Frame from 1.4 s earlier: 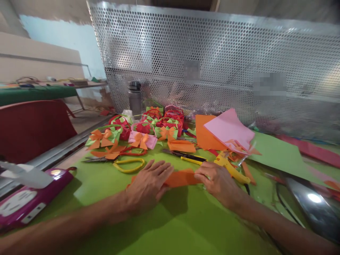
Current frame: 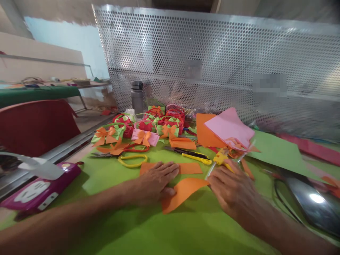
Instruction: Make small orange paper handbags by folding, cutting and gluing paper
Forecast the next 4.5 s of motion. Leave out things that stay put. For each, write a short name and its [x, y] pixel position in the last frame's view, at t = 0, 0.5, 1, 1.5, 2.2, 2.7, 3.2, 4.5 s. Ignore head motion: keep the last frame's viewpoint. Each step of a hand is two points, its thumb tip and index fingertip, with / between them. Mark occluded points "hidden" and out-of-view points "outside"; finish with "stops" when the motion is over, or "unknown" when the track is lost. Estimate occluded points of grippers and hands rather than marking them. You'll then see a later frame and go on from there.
orange paper strip: [183, 191] [189, 193] [186, 200] [183, 201] [185, 199] [183, 196] [182, 199] [179, 198]
orange paper strip: [173, 169] [167, 161] stops
left hand: [174, 190]/[181, 171] [189, 214]/[183, 186] [174, 201]/[172, 205] [163, 206]/[166, 206] [170, 204]/[169, 210] [181, 202]/[178, 206] [176, 198]/[171, 210] [173, 197]/[168, 208]
right hand: [215, 183]/[213, 192] [210, 199]/[204, 206] [212, 208]/[202, 210] [222, 213]/[210, 218] [203, 205]/[206, 212] [199, 202]/[202, 209] [201, 207]/[205, 210] [204, 203]/[205, 208]

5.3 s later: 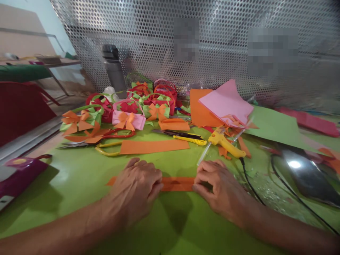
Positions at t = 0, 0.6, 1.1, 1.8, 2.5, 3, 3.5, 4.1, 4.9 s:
orange paper strip: [168, 184] [167, 184] [167, 184] [172, 183] [167, 181] [173, 182] [179, 182] [183, 185] [174, 178]
left hand: [157, 180]/[154, 190] [158, 178]/[153, 190] [158, 179]/[154, 190] [159, 180]/[167, 183] [166, 185]/[165, 193] [163, 187]/[167, 186] [174, 183]/[178, 184] [181, 183]/[184, 186] [155, 177]/[156, 181]
right hand: [196, 182]/[199, 193] [197, 182]/[202, 193] [199, 184]/[202, 193] [198, 184]/[200, 193] [185, 194]/[178, 187] [203, 202]/[198, 196] unknown

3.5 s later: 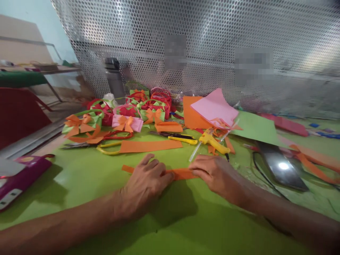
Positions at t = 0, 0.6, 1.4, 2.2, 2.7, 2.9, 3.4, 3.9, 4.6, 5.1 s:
orange paper strip: [173, 174] [177, 177] [169, 172] [169, 175] [167, 175] [166, 175] [164, 176] [165, 176] [170, 175] [169, 175]
left hand: [169, 174]/[173, 177] [175, 174]/[178, 178] [152, 172]/[154, 175] [156, 172]/[146, 181] [151, 174]/[141, 183] [145, 173]/[139, 182] [142, 174]/[135, 182] [140, 175]/[138, 178] [151, 190]/[179, 178] [118, 195]/[145, 179]

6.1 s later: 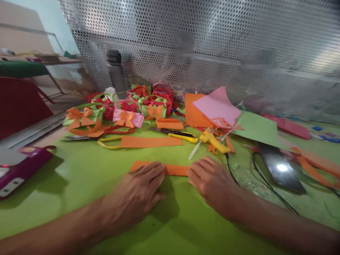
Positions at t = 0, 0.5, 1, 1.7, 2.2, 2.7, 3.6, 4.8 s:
orange paper strip: [170, 170] [172, 169] [171, 170] [166, 174] [162, 173] [162, 173] [162, 173] [165, 172]
left hand: [163, 190]/[167, 174] [164, 178]/[166, 176] [162, 174]/[162, 175] [150, 173]/[150, 183] [138, 170]/[137, 181] [137, 171]/[132, 179] [133, 171]/[130, 178] [126, 184]/[150, 169]
right hand: [196, 176]/[193, 179] [192, 176]/[189, 176] [197, 173]/[193, 176] [190, 178]/[188, 184] [187, 171]/[189, 179] [189, 169]/[191, 178] [190, 168]/[192, 176] [189, 167]/[190, 175]

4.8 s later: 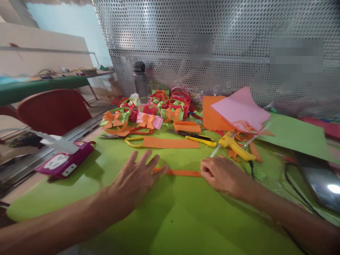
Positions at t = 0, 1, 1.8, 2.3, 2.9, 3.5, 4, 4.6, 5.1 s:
orange paper strip: [182, 173] [189, 171] [188, 171] [189, 172] [185, 170] [191, 172] [186, 171] [185, 170] [176, 170]
left hand: [148, 179]/[168, 168] [192, 217]/[188, 172] [199, 224]/[196, 172] [205, 220]/[198, 174] [209, 221]/[199, 175] [205, 218]/[190, 172] [179, 209]/[174, 170] [196, 213]/[194, 172] [195, 219]/[188, 171]
right hand: [207, 171]/[208, 179] [212, 170]/[216, 180] [221, 173]/[229, 182] [227, 174]/[235, 182] [227, 186]/[212, 176] [219, 187]/[206, 180] [241, 193]/[220, 185] [236, 183]/[229, 184] [192, 174]/[202, 178]

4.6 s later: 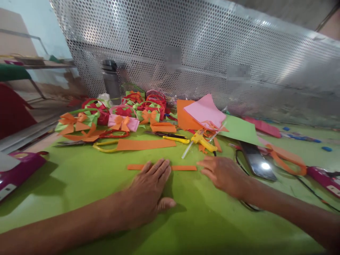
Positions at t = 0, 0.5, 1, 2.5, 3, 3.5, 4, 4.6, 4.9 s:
orange paper strip: [163, 168] [154, 170] [158, 170] stops
left hand: [175, 205]/[172, 169] [174, 211]/[167, 169] [174, 210]/[166, 169] [172, 208]/[163, 168] [170, 207]/[164, 167] [172, 207]/[164, 168] [173, 206]/[164, 163] [171, 206]/[163, 163] [168, 200]/[165, 160]
right hand: [205, 171]/[200, 174] [170, 171]/[179, 172] [185, 170]/[193, 172] [172, 169]/[179, 171] [189, 167]/[196, 170] [196, 166]/[203, 168] [162, 173]/[171, 174] [185, 171]/[194, 173] [200, 169]/[209, 173]

